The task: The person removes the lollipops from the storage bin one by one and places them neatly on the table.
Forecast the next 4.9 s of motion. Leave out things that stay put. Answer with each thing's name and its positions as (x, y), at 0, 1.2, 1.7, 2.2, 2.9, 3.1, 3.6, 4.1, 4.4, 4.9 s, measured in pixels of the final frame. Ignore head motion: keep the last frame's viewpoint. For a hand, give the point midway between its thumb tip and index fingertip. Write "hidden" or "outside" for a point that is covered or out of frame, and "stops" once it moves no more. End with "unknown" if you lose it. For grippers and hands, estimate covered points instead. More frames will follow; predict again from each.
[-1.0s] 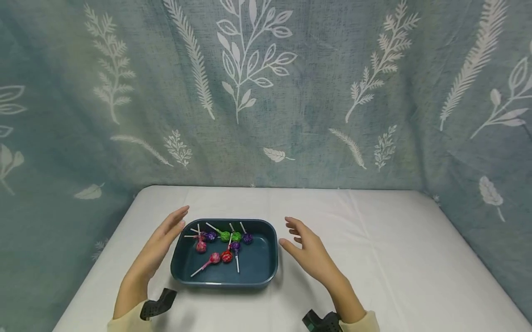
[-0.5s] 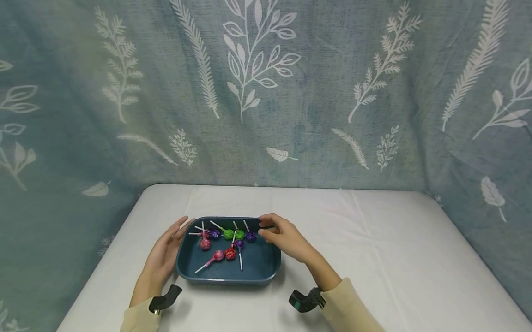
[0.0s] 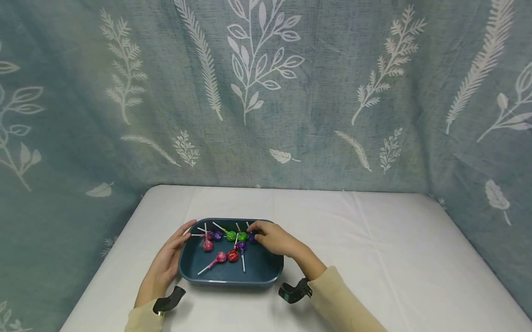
purple lollipop: (252, 236) (254, 231) (263, 228) (287, 222) (301, 225) (302, 231) (300, 237) stops
right hand: (258, 231) (257, 230) (267, 227) (292, 218) (304, 221) (305, 227) (306, 234) stops

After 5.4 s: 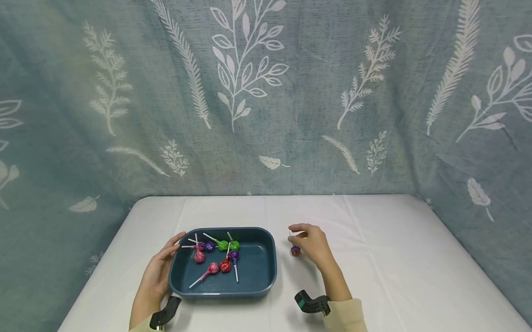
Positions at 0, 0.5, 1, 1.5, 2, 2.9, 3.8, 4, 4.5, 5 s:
pink lollipop: (210, 269) (210, 269) (210, 269) (210, 269) (210, 269) (208, 270) (213, 257) (223, 255) (249, 244) (270, 233)
right hand: (295, 230) (280, 229) (251, 233) (240, 242) (221, 251) (214, 264) (219, 253) (229, 249) (253, 240) (276, 228)

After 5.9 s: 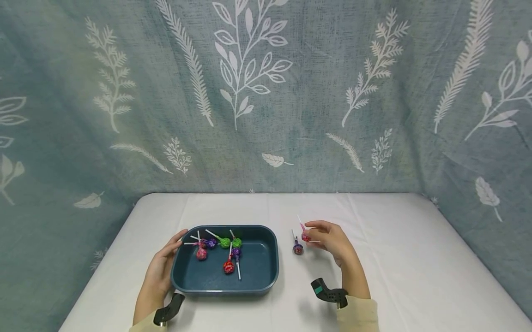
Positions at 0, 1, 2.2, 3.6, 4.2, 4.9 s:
pink lollipop: (305, 233) (307, 244) stops
right hand: (311, 226) (312, 238) (311, 239) (307, 223) (255, 220) (207, 235)

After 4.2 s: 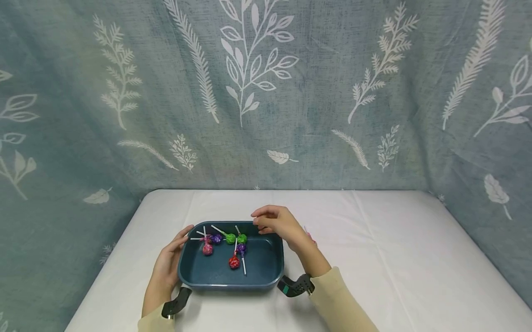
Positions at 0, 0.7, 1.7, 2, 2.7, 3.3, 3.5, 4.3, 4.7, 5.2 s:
pink lollipop: (208, 247) (208, 247) (200, 249) (201, 250) (211, 253) (241, 243) (253, 238) (292, 227) (310, 229) (318, 235)
right hand: (260, 216) (213, 231) (206, 243) (207, 245) (217, 245) (246, 232) (259, 229) (297, 220) (314, 220) (322, 225)

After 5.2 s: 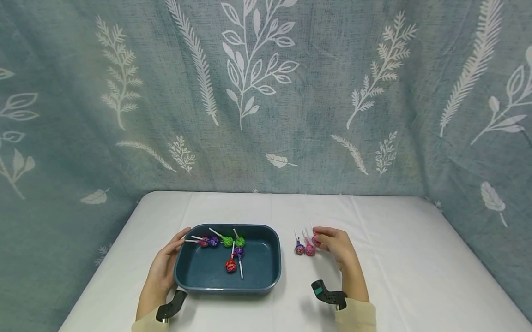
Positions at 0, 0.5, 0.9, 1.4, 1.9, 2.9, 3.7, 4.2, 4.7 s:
right hand: (320, 229) (322, 234) (322, 236) (321, 237) (322, 236) (325, 233) (299, 219) (249, 223) (222, 223)

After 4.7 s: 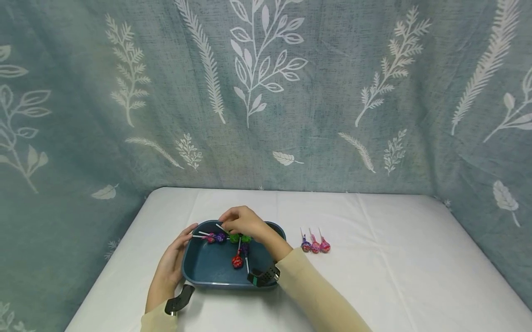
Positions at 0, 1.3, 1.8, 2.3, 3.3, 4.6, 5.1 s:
green lollipop: (233, 237) (231, 246) (229, 238) (239, 232) (286, 227) (334, 232) (336, 243)
right hand: (229, 222) (235, 240) (235, 231) (245, 223) (293, 218) (340, 221) (340, 231)

